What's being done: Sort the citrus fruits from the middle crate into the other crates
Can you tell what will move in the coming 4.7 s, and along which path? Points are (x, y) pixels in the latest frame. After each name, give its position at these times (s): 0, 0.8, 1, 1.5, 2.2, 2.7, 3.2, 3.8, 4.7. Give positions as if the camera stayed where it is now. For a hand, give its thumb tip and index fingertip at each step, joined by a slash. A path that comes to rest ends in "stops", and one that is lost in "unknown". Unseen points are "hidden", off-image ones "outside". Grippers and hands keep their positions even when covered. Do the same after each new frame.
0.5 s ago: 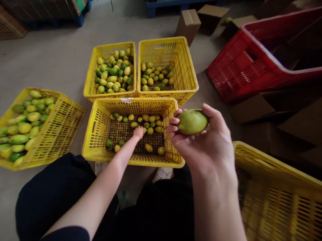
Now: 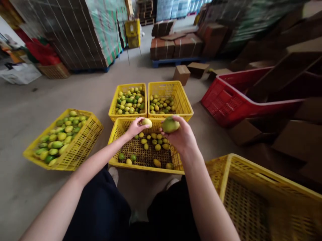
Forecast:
large light-green lemon: (170, 125) (146, 131) (145, 129) (149, 137) (149, 139) (154, 137) (156, 137) (152, 137) (151, 133)
pale yellow-green lemon: (146, 123) (131, 129) (131, 130) (133, 131) (137, 135) (135, 135) (136, 134) (135, 135) (134, 128)
left hand: (150, 126)/(147, 120) (137, 137)/(132, 126) (136, 136)/(131, 126) (130, 122)/(136, 131) (135, 129)/(140, 135) (133, 129)/(138, 133) (134, 130)/(139, 134) (132, 129)/(140, 133) (136, 127)/(134, 124)
right hand: (172, 116)/(171, 118) (139, 135)/(145, 126) (138, 132)/(144, 123) (148, 127)/(148, 129) (149, 131)/(147, 132) (157, 127)/(155, 129) (158, 127)/(156, 129) (155, 132)/(150, 131) (154, 125)/(159, 126)

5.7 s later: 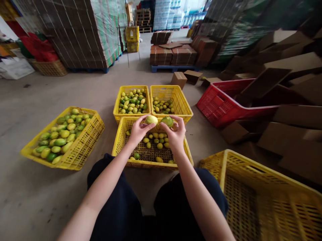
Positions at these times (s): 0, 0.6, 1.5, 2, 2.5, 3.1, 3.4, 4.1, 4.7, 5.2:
left hand: (154, 124)/(150, 116) (143, 118)/(151, 121) (151, 120)/(146, 113) (157, 127)/(155, 117) (146, 118)/(146, 114) (147, 118)/(148, 118) (145, 117)/(147, 119) (143, 118)/(144, 117) (150, 121)/(151, 120) (145, 119)/(146, 117)

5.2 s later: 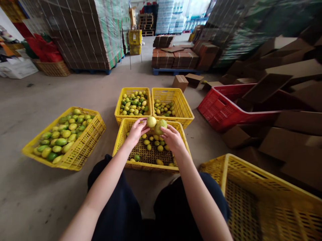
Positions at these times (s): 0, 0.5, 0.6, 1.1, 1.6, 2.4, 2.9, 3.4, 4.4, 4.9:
large light-green lemon: (160, 127) (158, 128) (158, 130) (163, 129) (164, 129) (168, 134) (166, 132) (166, 130) (188, 133) (179, 135)
pale yellow-green lemon: (151, 122) (147, 124) (149, 125) (148, 125) (150, 123) (145, 129) (148, 129) (149, 126) (137, 141) hidden
left hand: (147, 121)/(148, 119) (151, 122)/(150, 121) (150, 121)/(150, 120) (145, 118)/(151, 127) (156, 129)/(149, 118) (144, 121)/(150, 125) (144, 120)/(149, 118) (146, 118)/(149, 110) (139, 132)/(143, 135) (119, 129)/(123, 128)
right hand: (161, 127)/(162, 125) (159, 128)/(160, 127) (159, 127)/(159, 127) (166, 123)/(159, 128) (158, 132)/(163, 124) (169, 126)/(162, 127) (170, 125)/(166, 122) (170, 122)/(170, 118) (193, 130)/(192, 124) (181, 131)/(180, 127)

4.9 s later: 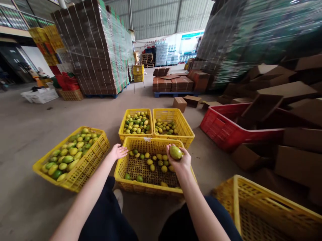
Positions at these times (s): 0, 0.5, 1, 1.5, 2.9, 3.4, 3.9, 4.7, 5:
large light-green lemon: (176, 152) (164, 148) hidden hidden hidden hidden hidden hidden hidden
dark green citrus fruit: (135, 151) (135, 151) (135, 151) (135, 151) (166, 157) (197, 169) (198, 176) (161, 163) (162, 162)
small yellow lemon: (154, 157) (154, 157) (154, 157) (154, 157) (154, 157) (154, 157) (156, 157) (142, 155) (142, 151)
left hand: (121, 146)/(125, 146) (125, 145)/(127, 144) (128, 145)/(131, 146) (140, 166)/(140, 166) (152, 139)/(154, 138) (153, 165)/(154, 163) (158, 158)/(158, 156) (140, 150)/(146, 156) (140, 145)/(146, 150)
right hand: (177, 148)/(176, 145) (167, 139)/(165, 139) (174, 147)/(172, 144) (171, 149)/(171, 145) (166, 139)/(167, 141) (187, 138)/(187, 138) (191, 139)/(189, 141) (156, 155)/(158, 156) unknown

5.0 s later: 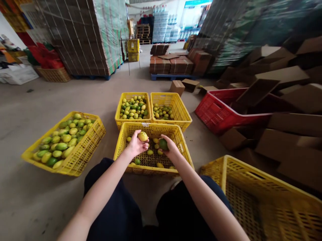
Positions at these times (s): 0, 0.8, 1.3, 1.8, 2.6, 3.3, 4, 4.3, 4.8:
dark green citrus fruit: (159, 145) (163, 143) (163, 143) (161, 136) (161, 130) (160, 129) (157, 131) stops
small yellow lemon: (143, 137) (149, 136) (148, 136) (145, 135) (148, 130) stops
left hand: (141, 131)/(148, 137) (145, 132)/(152, 136) (145, 133)/(150, 136) (142, 132)/(149, 134) (152, 134)/(148, 124) (145, 127)/(144, 123) (145, 127)/(145, 126) (143, 126)/(144, 126) (149, 130)/(148, 126)

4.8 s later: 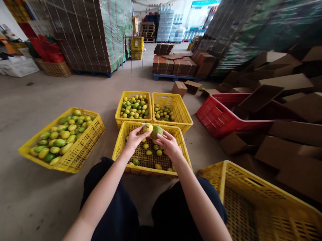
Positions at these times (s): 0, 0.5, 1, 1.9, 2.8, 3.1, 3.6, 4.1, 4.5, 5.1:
dark green citrus fruit: (156, 132) (157, 133) (154, 131) (157, 135) (158, 134) (165, 135) (174, 133) (170, 132) (167, 131) (156, 131)
small yellow lemon: (147, 129) (148, 127) (145, 128) (147, 131) (147, 133) (154, 135) (162, 131) (161, 130) (155, 128) (147, 129)
left hand: (150, 131)/(149, 126) (146, 128)/(145, 126) (141, 124)/(143, 126) (145, 126)/(146, 130) (144, 125)/(151, 135) (154, 127)/(160, 136) (165, 135)/(160, 127) (164, 135)/(160, 126) (153, 129)/(152, 125) (147, 130)/(146, 127)
right hand: (157, 135)/(157, 129) (158, 135)/(159, 132) (158, 136)/(159, 130) (158, 134)/(156, 132) (162, 129)/(157, 132) (169, 128)/(161, 134) (170, 136)/(178, 131) (167, 136)/(173, 128) (169, 133)/(171, 130) (161, 132)/(160, 129)

